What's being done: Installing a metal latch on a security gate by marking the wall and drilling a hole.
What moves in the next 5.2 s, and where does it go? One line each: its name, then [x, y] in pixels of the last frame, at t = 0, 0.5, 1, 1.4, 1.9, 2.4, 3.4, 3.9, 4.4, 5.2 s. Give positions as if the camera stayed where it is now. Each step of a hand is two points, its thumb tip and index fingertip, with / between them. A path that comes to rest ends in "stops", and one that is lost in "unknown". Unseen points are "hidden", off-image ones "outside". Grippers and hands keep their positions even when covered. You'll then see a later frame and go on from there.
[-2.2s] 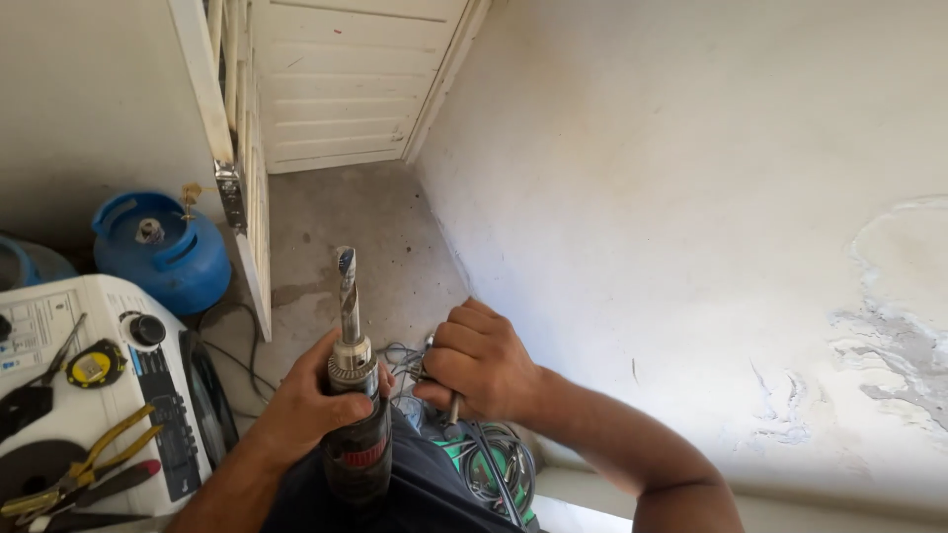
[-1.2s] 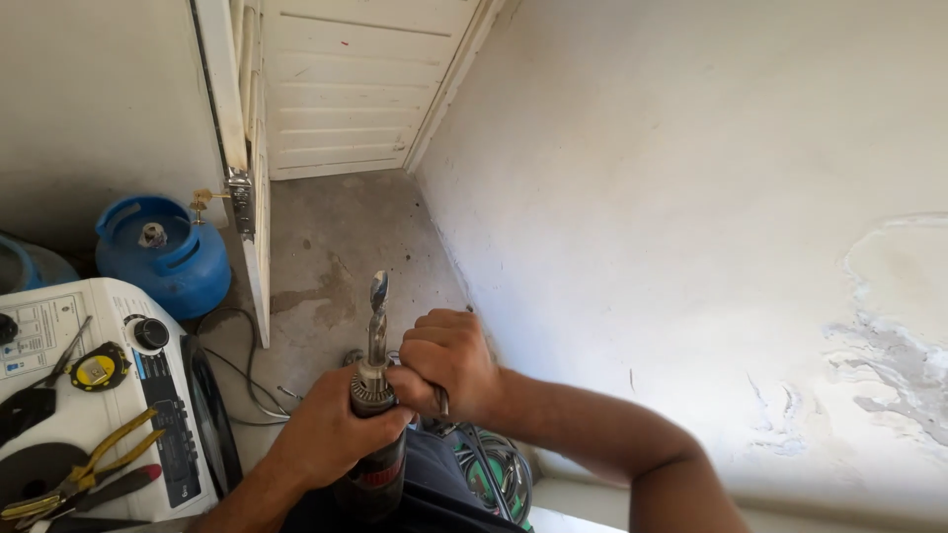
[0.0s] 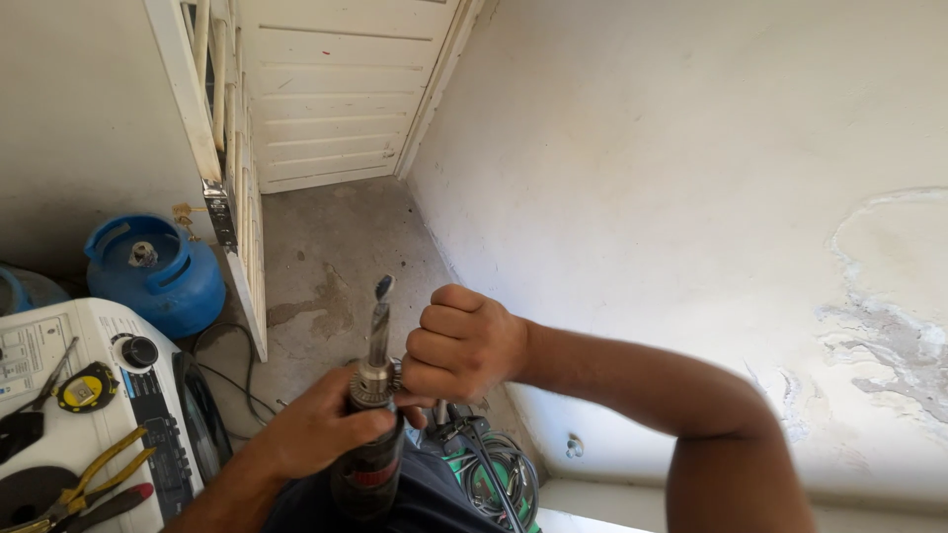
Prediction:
black and red electric drill: [369, 456] [367, 461] [362, 450] [361, 441] [363, 449] [376, 461] [374, 441] [387, 463] [385, 453] [375, 449]
metal chuck key: [422, 381] [423, 385] [420, 368] [444, 386] [430, 382] [436, 399] [448, 380] [456, 395] [444, 382] [453, 390]
left hand: [393, 412]/[423, 406] [398, 413]/[380, 413] [385, 409]/[397, 393] [380, 402]/[389, 373] [397, 416]/[407, 410] [407, 427]/[389, 424] [391, 402]/[408, 374] [420, 434]/[431, 446] [411, 430]/[401, 430] [395, 416]/[405, 386]
right hand: [393, 397]/[428, 362] [375, 364]/[411, 377] [395, 363]/[409, 396] [417, 393]/[433, 369] [391, 397]/[424, 360] [383, 411]/[416, 388] [419, 387]/[442, 368] [414, 421]/[441, 377] [407, 379]/[424, 396] [423, 402]/[448, 379]

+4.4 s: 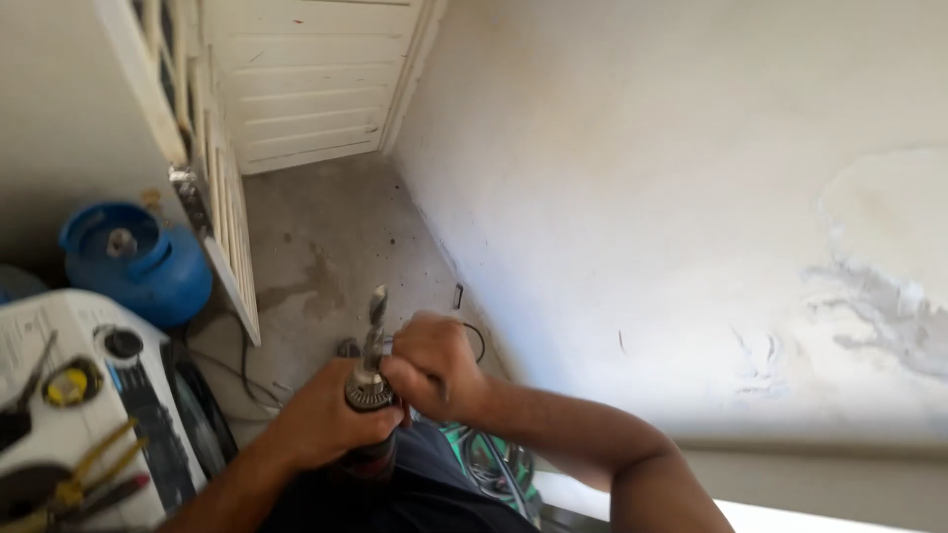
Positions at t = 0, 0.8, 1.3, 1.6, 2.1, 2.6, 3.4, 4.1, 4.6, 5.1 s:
black and red electric drill: [370, 449] [361, 445] [369, 463] [374, 448] [360, 464] [355, 434] [354, 435] [375, 465] [370, 467] [361, 462]
metal chuck key: [425, 376] [434, 384] [439, 397] [435, 390] [422, 398] [413, 359] [423, 363] [442, 388] [438, 397] [415, 392]
left hand: [396, 425]/[386, 425] [380, 411]/[390, 381] [426, 411]/[404, 430] [421, 431]/[402, 436] [393, 423]/[370, 426] [389, 420]/[385, 413] [396, 398]/[382, 391] [423, 418]/[422, 439] [405, 425]/[421, 441] [385, 411]/[405, 426]
right hand: [387, 375]/[406, 390] [402, 398]/[429, 373] [399, 420]/[426, 369] [396, 437]/[413, 387] [370, 393]/[415, 386] [383, 373]/[401, 387] [387, 380]/[417, 345] [405, 424]/[440, 363] [386, 407]/[435, 376] [354, 399]/[410, 365]

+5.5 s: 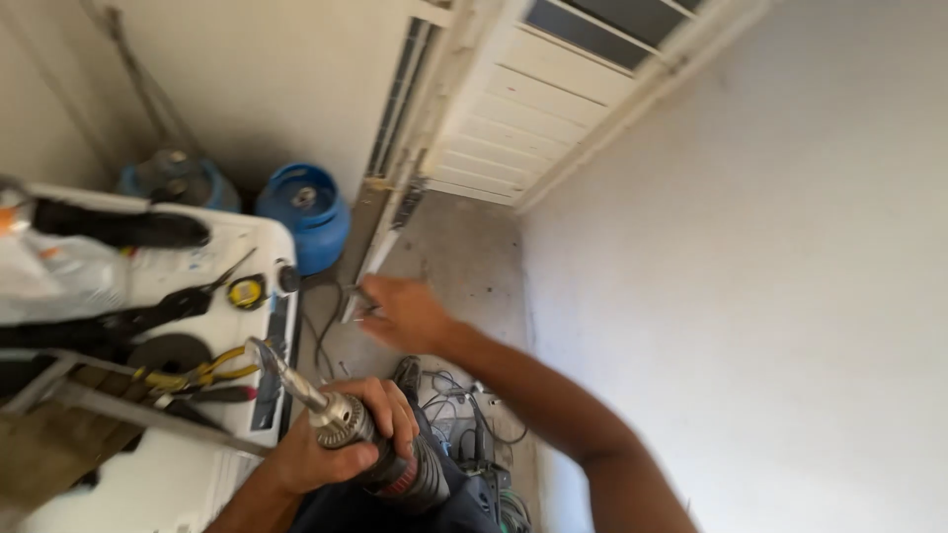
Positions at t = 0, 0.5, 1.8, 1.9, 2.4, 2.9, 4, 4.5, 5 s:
black and red electric drill: [385, 459] [397, 403] [594, 129] [591, 115] [606, 91] [603, 92] [608, 117] [608, 112] [602, 112]
left hand: [383, 445]/[387, 430] [379, 387]/[386, 382] [561, 167]/[570, 162] [577, 133]/[571, 134] [591, 100]/[594, 125] [607, 86]/[602, 100] [646, 99]/[643, 110] [649, 95]/[644, 99] [639, 98]/[635, 105]
right hand: [357, 316]/[362, 311] [287, 356]/[269, 349] [636, 101]/[621, 114] [636, 84]/[618, 102] [636, 65]/[628, 86] [633, 70]/[626, 89] [574, 142]/[603, 145] [576, 128]/[601, 140] [571, 127]/[594, 136]

